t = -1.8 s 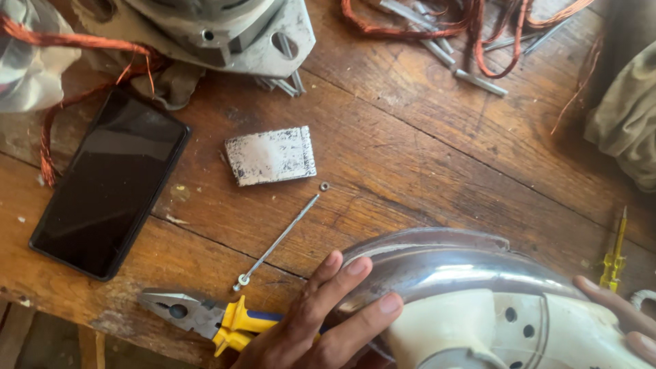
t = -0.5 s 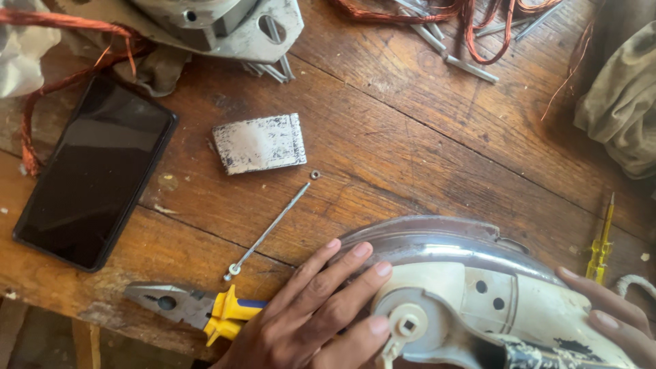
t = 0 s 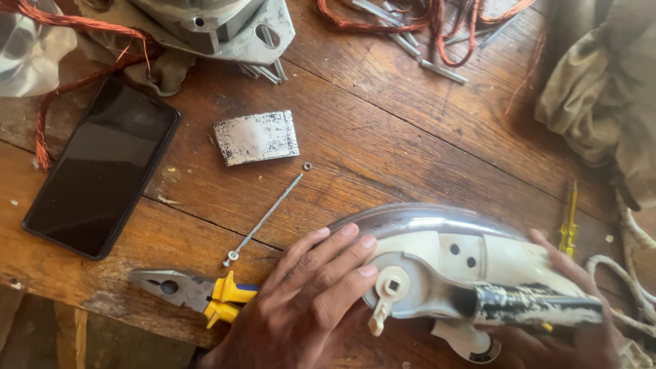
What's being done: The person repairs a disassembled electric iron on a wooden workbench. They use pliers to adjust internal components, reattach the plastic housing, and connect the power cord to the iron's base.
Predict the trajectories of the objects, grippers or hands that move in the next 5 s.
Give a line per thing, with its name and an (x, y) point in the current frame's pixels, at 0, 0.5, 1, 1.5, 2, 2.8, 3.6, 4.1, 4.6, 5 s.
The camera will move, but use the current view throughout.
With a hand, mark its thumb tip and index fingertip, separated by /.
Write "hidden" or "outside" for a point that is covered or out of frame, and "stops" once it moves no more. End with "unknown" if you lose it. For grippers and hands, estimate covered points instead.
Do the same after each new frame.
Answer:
white and chrome electric iron: (461, 279) (452, 268) (453, 268) (451, 264) (456, 272) (449, 265) (440, 264) (447, 263) (445, 260) (441, 258)
small yellow tester screwdriver: (569, 223) (569, 223) (569, 223) (569, 223) (569, 223) (476, 308) (459, 305) (441, 308) (418, 294) (419, 297)
left hand: (368, 306)/(364, 267) (375, 304)/(366, 263) (384, 329)/(370, 252) (392, 309)/(375, 251) (390, 305)/(371, 249) (401, 320)/(385, 256) (401, 339)/(374, 314) (394, 316)/(371, 280) (396, 309)/(378, 262) (397, 307)/(380, 269)
right hand: (514, 323)/(535, 254) (479, 311)/(534, 244) (499, 306)/(540, 238) (500, 288)/(532, 234) (548, 231)/(576, 208) (499, 327)/(504, 331) (488, 320)/(502, 310) (456, 364)/(434, 311) (456, 333)/(438, 279) (457, 359)/(441, 290)

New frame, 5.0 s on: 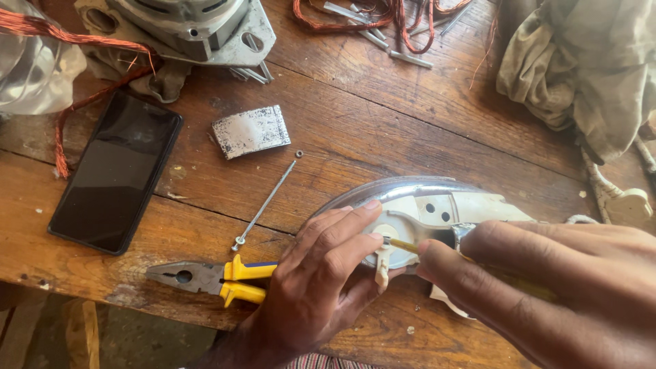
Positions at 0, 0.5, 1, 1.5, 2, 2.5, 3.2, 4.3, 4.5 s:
white and chrome electric iron: (425, 217) (427, 215) (425, 216) (421, 219) (403, 188) (426, 216) (416, 209) stops
small yellow tester screwdriver: (407, 247) (406, 239) (406, 247) (396, 251) (399, 246) (402, 242) (422, 261) (633, 133) (484, 119)
left hand: (396, 277)/(374, 238) (392, 271)/(374, 240) (382, 271)/(361, 247) (376, 271)/(356, 251) (368, 263)/(348, 247) (381, 267)/(363, 247) (377, 264)/(349, 234) (381, 263)/(360, 199) (366, 251)/(357, 195)
right hand: (450, 306)/(429, 247) (450, 297)/(421, 237) (457, 300)/(435, 241) (448, 289)/(421, 245) (397, 314)/(404, 262) (454, 284)/(432, 246) (433, 312)/(399, 244) (627, 176)/(609, 152) (522, 180)/(501, 169)

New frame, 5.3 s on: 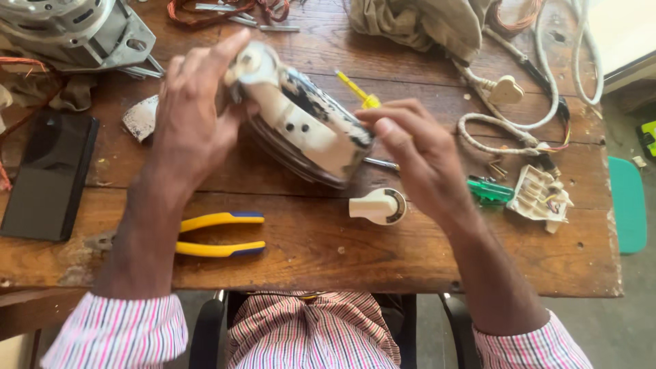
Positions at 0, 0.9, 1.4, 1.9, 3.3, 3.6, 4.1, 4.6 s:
small yellow tester screwdriver: (361, 94) (449, 134) stops
yellow and black wire lead with white plug: hidden (312, 295) (283, 294) (272, 328) (285, 333) (295, 337) (276, 334) (309, 339)
left hand: (256, 107)/(245, 37) (233, 295)/(219, 276) (237, 260)/(233, 253) (203, 326)/(211, 321) (317, 340)/(325, 306) (322, 338)/(308, 297) (290, 343)/(289, 327) (312, 358)/(315, 338)
right hand: (387, 126)/(366, 118) outside (329, 294)/(329, 281) (373, 284)/(380, 279) outside/(304, 365) (318, 365)/(311, 350) outside/(296, 356) (337, 275)/(293, 288)

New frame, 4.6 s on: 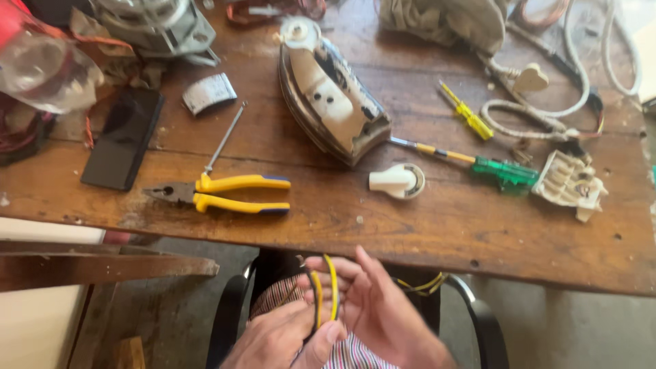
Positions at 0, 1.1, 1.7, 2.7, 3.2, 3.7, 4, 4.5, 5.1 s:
yellow and black wire lead with white plug: (324, 302) (317, 220) (340, 223) (587, 168) (572, 169) (444, 192) (340, 211) (404, 230) (431, 236)
left hand: (327, 332)/(331, 317) (306, 246)/(298, 233) (332, 243)/(322, 237) unknown
right hand: (357, 256)/(314, 266) outside outside (577, 175)/(589, 165) (561, 168)/(568, 158) (638, 178)/outside (488, 192)/(494, 163) (423, 213)/(407, 211) (453, 169)/(437, 162)

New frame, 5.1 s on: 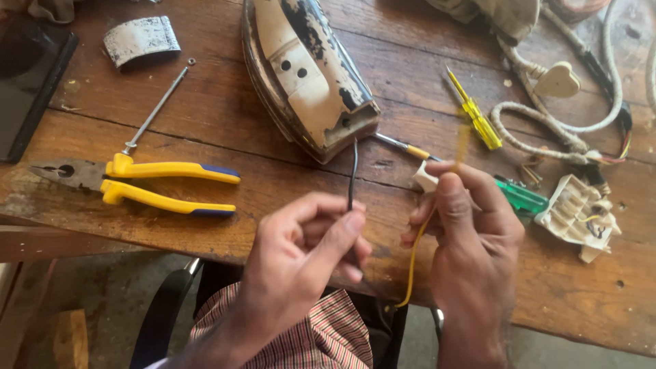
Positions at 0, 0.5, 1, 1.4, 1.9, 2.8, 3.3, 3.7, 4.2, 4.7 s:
yellow and black wire lead with white plug: (410, 261) (397, 263) (395, 266) (392, 266) (373, 268) (372, 263) (367, 254) (365, 238) (366, 233) (374, 224)
left hand: (355, 222)/(363, 218) (347, 195)/(351, 190) (343, 202)/(348, 202) (339, 201)/(345, 200) (341, 193)/(341, 197) (336, 190)/(340, 194) (342, 196)/(343, 186) (350, 196)/(345, 186) (336, 216)/(332, 197) outside
right hand: (448, 181)/(430, 168) (386, 162)/(384, 158) (379, 156)/(378, 156) (374, 154)/(374, 156) (363, 145)/(362, 149) (359, 150)/(358, 152) (357, 148)/(357, 146) (356, 157)/(354, 154) (355, 173)/(359, 151) (364, 178)/(371, 157)

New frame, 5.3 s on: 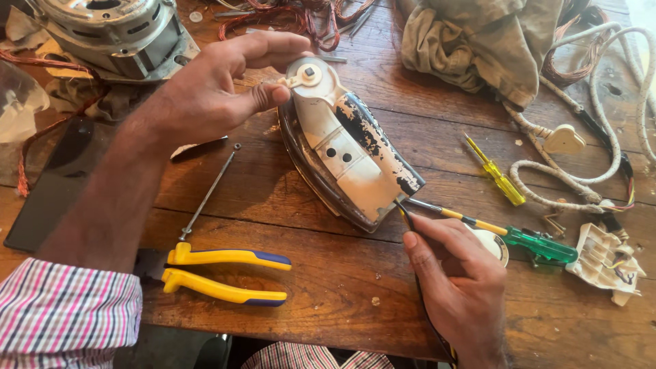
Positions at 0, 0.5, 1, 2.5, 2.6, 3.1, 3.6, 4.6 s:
white and chrome electric iron: (348, 149) (346, 148) (346, 147) (344, 152) (344, 152) (343, 150) (343, 151) (325, 147)
yellow and black wire lead with white plug: (415, 266) (445, 267) (447, 269) (432, 245) (432, 246) (432, 251) (433, 256) (444, 278)
left hand: (294, 99)/(307, 46) (260, 110)/(270, 64) (266, 114)/(274, 63) (278, 131)/(258, 98) (284, 130)/(268, 67) (268, 119)/(271, 54) (260, 94)/(276, 67) (276, 114)/(237, 91)
right hand: (408, 241)/(411, 219) (431, 218)/(432, 196) (432, 215)/(432, 193) (421, 213)/(419, 192) (421, 214)/(419, 192) (419, 213)/(419, 191) (420, 214)/(418, 190) (415, 209)/(410, 185)

